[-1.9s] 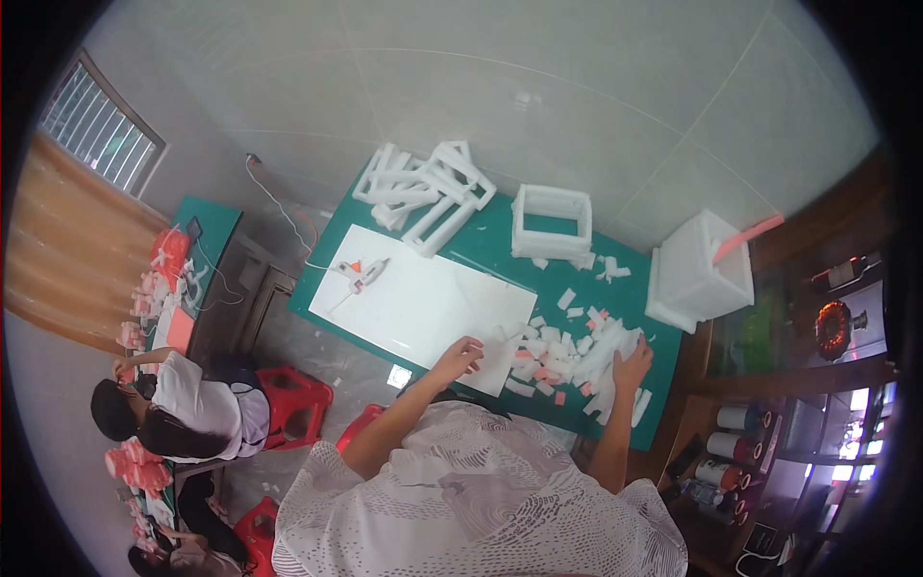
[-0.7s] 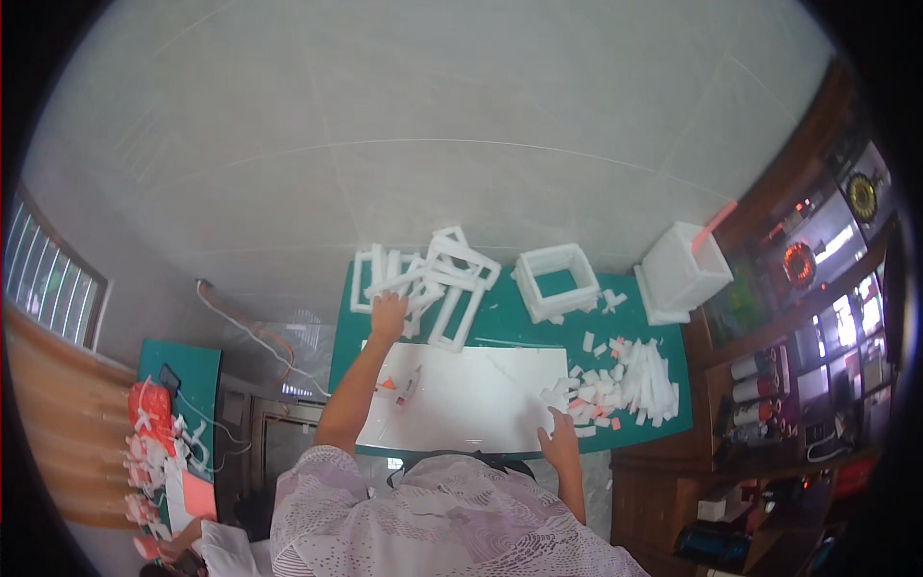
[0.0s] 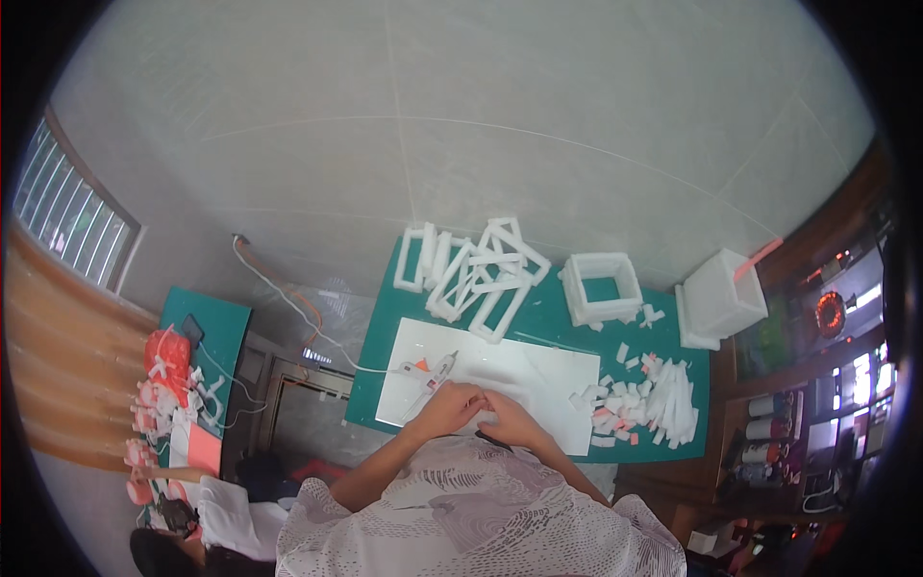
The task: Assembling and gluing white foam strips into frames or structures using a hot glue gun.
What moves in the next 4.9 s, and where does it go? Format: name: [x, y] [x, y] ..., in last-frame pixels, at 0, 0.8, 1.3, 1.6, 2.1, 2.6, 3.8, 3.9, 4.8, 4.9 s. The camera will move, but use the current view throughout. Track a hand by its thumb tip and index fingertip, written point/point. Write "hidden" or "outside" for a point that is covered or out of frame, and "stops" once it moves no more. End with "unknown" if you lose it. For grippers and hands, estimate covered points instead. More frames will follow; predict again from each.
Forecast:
white foam frame: [483, 415] [503, 405] [528, 410] [599, 415] [531, 437] [538, 448] [566, 381] [571, 383] [572, 385] [637, 414]
left hand: [483, 409]/[482, 402] [483, 417]/[491, 394] [499, 415]/[502, 395] [473, 404]/[479, 389] [510, 395]/[511, 391] [344, 299]/[344, 293] [528, 414]/[525, 402] [529, 419]/[526, 405] [511, 406]/[510, 389] [488, 361]/[485, 346]
right hand: [484, 425]/[480, 396] [482, 412]/[493, 397] [498, 409]/[511, 404] [572, 404]/[571, 408] [498, 443]/[515, 406] [508, 455]/[518, 428] [538, 419]/[546, 413] [540, 422]/[551, 414] [559, 459]/[554, 441] [588, 460]/[586, 439]

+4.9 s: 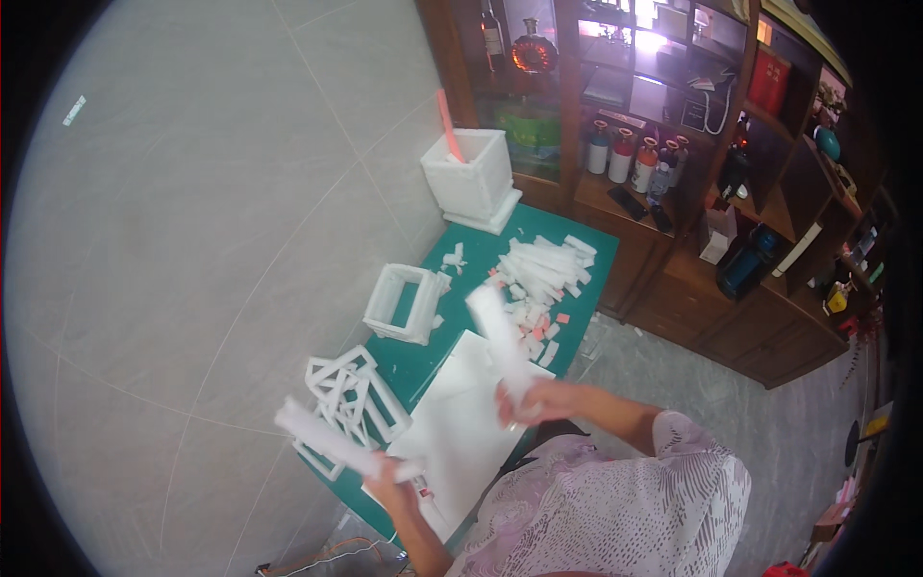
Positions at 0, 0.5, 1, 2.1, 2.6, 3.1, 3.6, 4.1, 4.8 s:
white foam frame: [500, 346] [472, 381] [483, 348] [556, 224] [549, 229] [563, 237] stops
left hand: [393, 461]/[383, 455] [485, 451]/[470, 432] [481, 445]/[469, 421] [501, 391]/[491, 382] [527, 376]/[514, 372] [529, 333]/[501, 323] [526, 305]/[501, 292] [495, 321]/[482, 312] [444, 422]/[435, 418]
right hand: [524, 411]/[502, 404] [462, 426]/[454, 414] [472, 389]/[470, 388] [570, 258]/[576, 244] [564, 256]/[566, 240] [579, 261]/[575, 248] [579, 252]/[579, 239] [592, 254]/[592, 244] [587, 258]/[586, 251]

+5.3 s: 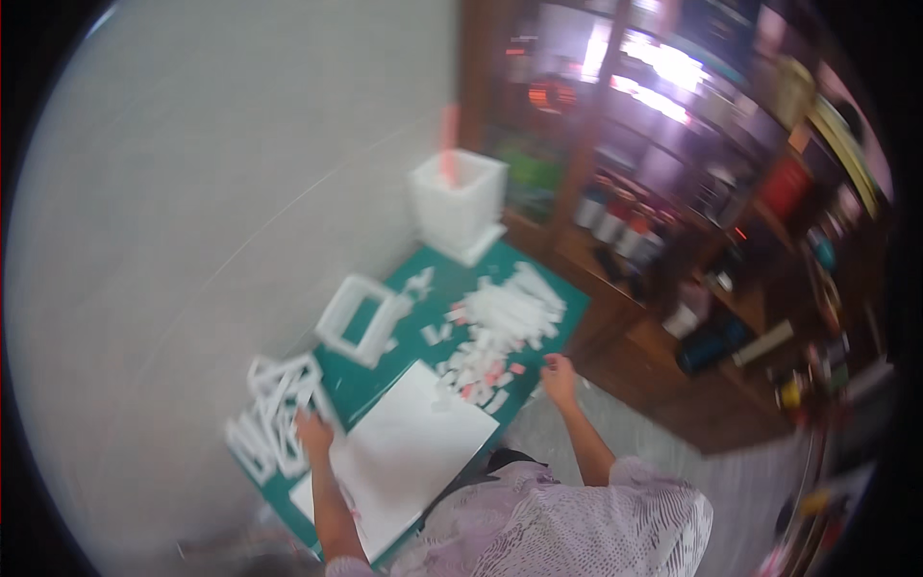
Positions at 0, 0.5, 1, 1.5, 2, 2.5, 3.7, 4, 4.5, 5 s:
white foam frame: [300, 408] [302, 391] [375, 421] [460, 435] [507, 423] [481, 457] [372, 505] [412, 514] [337, 490] [357, 471]
left hand: [323, 427]/[313, 416] [318, 403]/[307, 392] [400, 438]/[389, 421] [461, 428]/[446, 419] [505, 412]/[492, 397] [477, 444]/[470, 430] [370, 506]/[359, 492] [416, 493]/[412, 477] [348, 487]/[333, 481] [342, 459]/[331, 456]
right hand: [544, 370]/[548, 358] [561, 413]/[564, 403] [451, 403]/[439, 379] [461, 423]/[445, 417] [501, 403]/[491, 400] [477, 430]/[468, 429] [449, 412]/[441, 413] [419, 464]/[410, 462] [559, 336]/[547, 337] [395, 498]/[384, 482]

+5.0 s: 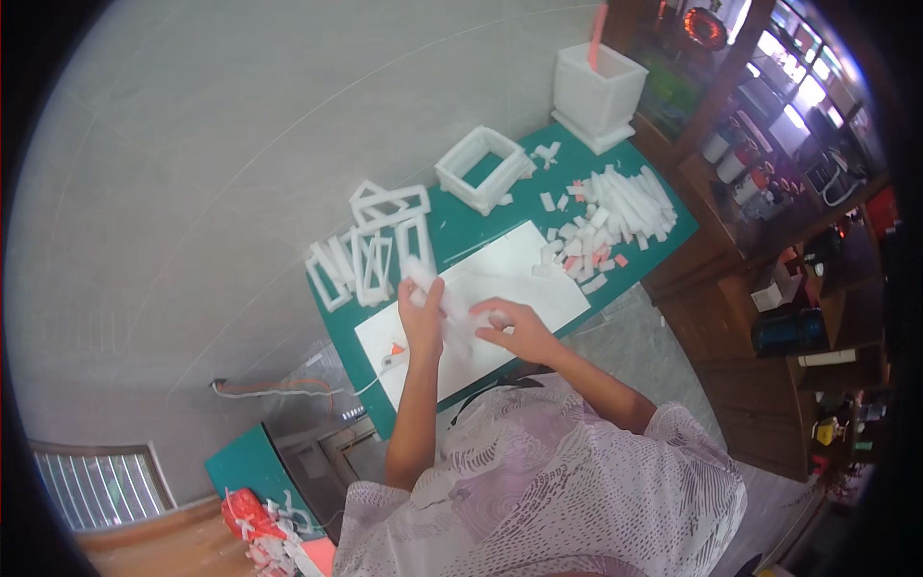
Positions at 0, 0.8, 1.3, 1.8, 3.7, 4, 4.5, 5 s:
white foam frame: [444, 306] [469, 336] [495, 361] [511, 310] [657, 182] stops
white foam frame: [415, 248] [415, 248] [415, 248] [415, 248] [415, 248] [415, 248] [424, 247] [434, 251]
left hand: [438, 282]/[425, 280] [463, 314]/[450, 314] [504, 321]/[493, 320] [523, 290]/[510, 288] [505, 307]/[501, 302] [438, 304]/[432, 297] [443, 292]/[430, 276] [456, 288]/[444, 280]
right hand: [482, 334]/[476, 315] [508, 337]/[506, 329] [576, 258]/[576, 248] [571, 259]/[570, 237] [643, 262]/[650, 254] [622, 279]/[628, 271] [588, 303]/[596, 291] [544, 302]/[548, 277]

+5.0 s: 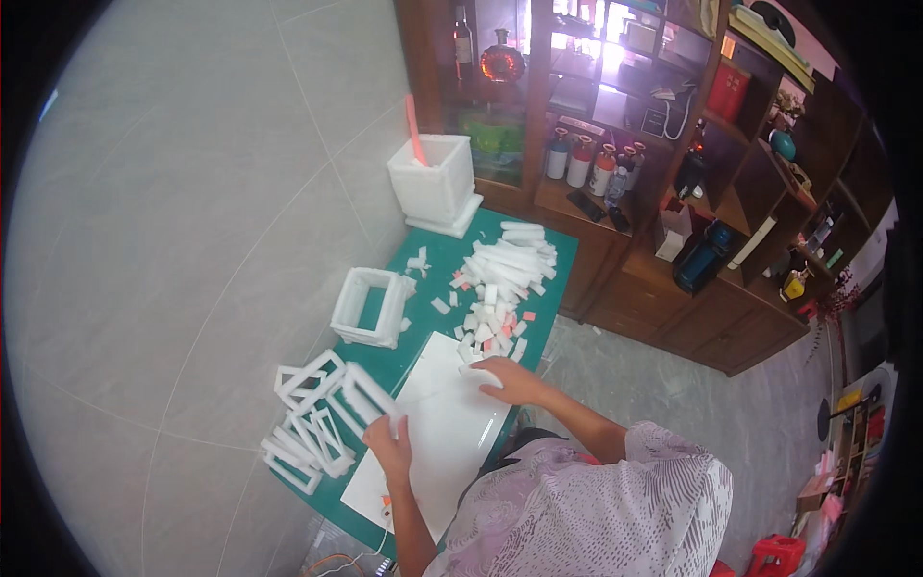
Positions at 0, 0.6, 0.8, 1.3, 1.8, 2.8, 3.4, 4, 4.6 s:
white foam frame: [369, 400] [433, 448] [436, 445] [461, 460] [452, 458] [485, 412] [414, 398] [442, 359] [464, 382]
left hand: [405, 422]/[391, 420] [443, 449]/[436, 445] [444, 448]/[436, 448] [443, 477]/[446, 472] [391, 453]/[412, 457] [354, 466]/[356, 466] [446, 443]/[442, 442] [387, 462]/[389, 462] [488, 445]/[477, 434]
right hand: [485, 392]/[476, 370] [447, 447]/[423, 431] [450, 449]/[420, 429] [462, 456]/[435, 443] [458, 481]/[422, 443] [470, 422]/[460, 384] [449, 435]/[445, 417] [486, 417]/[473, 415] [470, 423]/[459, 419]

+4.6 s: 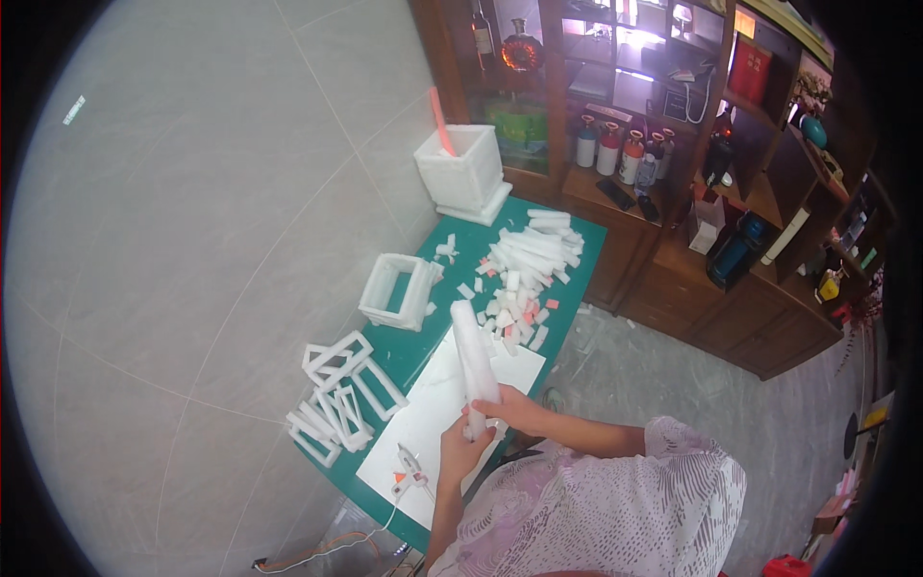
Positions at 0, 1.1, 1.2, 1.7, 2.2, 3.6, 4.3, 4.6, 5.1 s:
white foam frame: [475, 365] [565, 202] [546, 204] [542, 221] stops
white foam frame: [343, 417] [343, 417] [343, 417] [343, 417] [343, 417] [346, 416] [366, 400] [430, 422] [453, 424]
left hand: [492, 429]/[484, 417] [452, 402]/[459, 407] [469, 391]/[475, 397] [507, 371]/[513, 375] [552, 324]/[542, 315] [383, 443]/[369, 436] [392, 424]/[384, 409] [448, 427]/[434, 413] [463, 431]/[452, 419]
right hand: [474, 405]/[466, 401] [574, 236]/[574, 233] [561, 236]/[562, 229] [557, 253]/[557, 230] [538, 318]/[526, 334] [498, 397]/[486, 379] [469, 417]/[456, 399] [452, 428]/[432, 413] [473, 423]/[462, 420]

